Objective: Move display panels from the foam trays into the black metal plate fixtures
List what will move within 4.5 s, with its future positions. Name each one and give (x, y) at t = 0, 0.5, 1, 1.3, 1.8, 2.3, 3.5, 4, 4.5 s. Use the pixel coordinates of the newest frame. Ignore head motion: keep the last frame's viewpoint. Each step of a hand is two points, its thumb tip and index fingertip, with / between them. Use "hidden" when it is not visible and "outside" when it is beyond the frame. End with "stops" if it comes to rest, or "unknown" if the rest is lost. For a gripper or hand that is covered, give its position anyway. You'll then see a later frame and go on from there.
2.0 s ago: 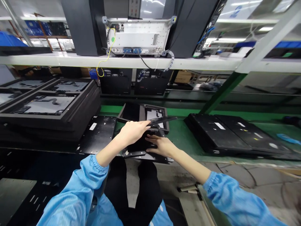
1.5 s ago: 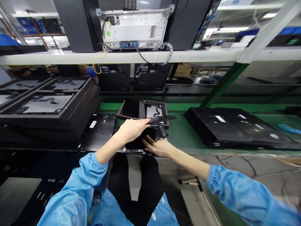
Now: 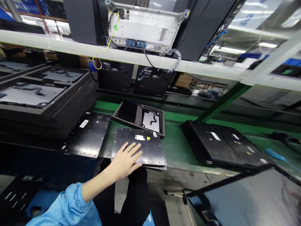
display panel with ribbon cable: hidden (143, 118) (132, 113) (127, 111) (130, 116) hidden (129, 110) (128, 111) (126, 112)

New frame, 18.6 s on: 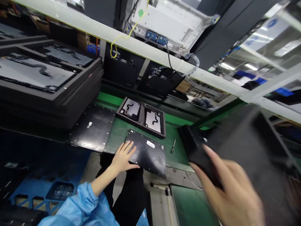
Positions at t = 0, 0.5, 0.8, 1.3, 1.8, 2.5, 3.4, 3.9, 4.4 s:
dark foam tray holding panels: (142, 117) (142, 117) (142, 125) (137, 122) (146, 126) stops
dark gray foam tray: (254, 166) (150, 118) (144, 113) (141, 110) (149, 114) stops
slim metal pry tool: (173, 145) (173, 145) (173, 145) (173, 145) (173, 145) hidden (159, 182) (157, 182) hidden
left hand: (139, 167)/(136, 147) (141, 169)/(137, 146) (139, 167)/(136, 146) (136, 164)/(136, 146) (136, 166)/(136, 145) (143, 165)/(140, 146) (154, 139)/(148, 135) (153, 141)/(151, 136) (153, 141)/(150, 136)
right hand: (181, 149)/(186, 133) (121, 112)/(119, 108) (120, 112)/(114, 106) (144, 126)/(144, 118) (155, 131)/(153, 123) (176, 144)/(176, 146) (158, 191)/(153, 188) (156, 188)/(150, 186) unknown

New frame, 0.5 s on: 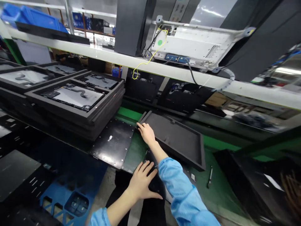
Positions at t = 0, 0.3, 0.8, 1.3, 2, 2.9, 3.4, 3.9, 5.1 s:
dark foam tray holding panels: (170, 153) (167, 145) (161, 141) (170, 147) stops
dark gray foam tray: (173, 137) (165, 130) (162, 127) (171, 132) (168, 130) stops
slim metal pry tool: (210, 176) (210, 176) (210, 176) (210, 176) hidden outside outside hidden (189, 215)
left hand: (162, 201)/(157, 169) (160, 198)/(157, 168) (156, 193)/(156, 169) (157, 195)/(156, 168) (165, 197)/(161, 170) (179, 164)/(170, 157) (177, 166)/(175, 159) stops
right hand: (139, 128)/(137, 123) (139, 127)/(133, 121) (165, 146)/(165, 137) (180, 153)/(177, 143) (212, 176)/(214, 180) outside outside unknown

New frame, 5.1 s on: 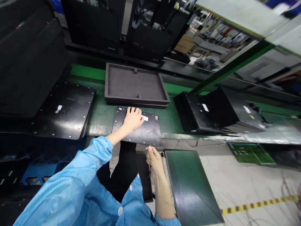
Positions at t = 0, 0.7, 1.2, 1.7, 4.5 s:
black metal plate with white label: (137, 126) (137, 126) (137, 126) (143, 122) (138, 130)
black display panel: hidden hidden hidden (142, 136) (144, 83)
left hand: (143, 117)/(140, 111) (145, 124)/(145, 115) (137, 137)/(148, 132) (143, 127)/(153, 125) (143, 144)/(145, 131)
right hand: (150, 147)/(147, 150) (149, 147)/(147, 150) (151, 147)/(149, 148) (151, 146)/(149, 146) (147, 88)/(148, 88)

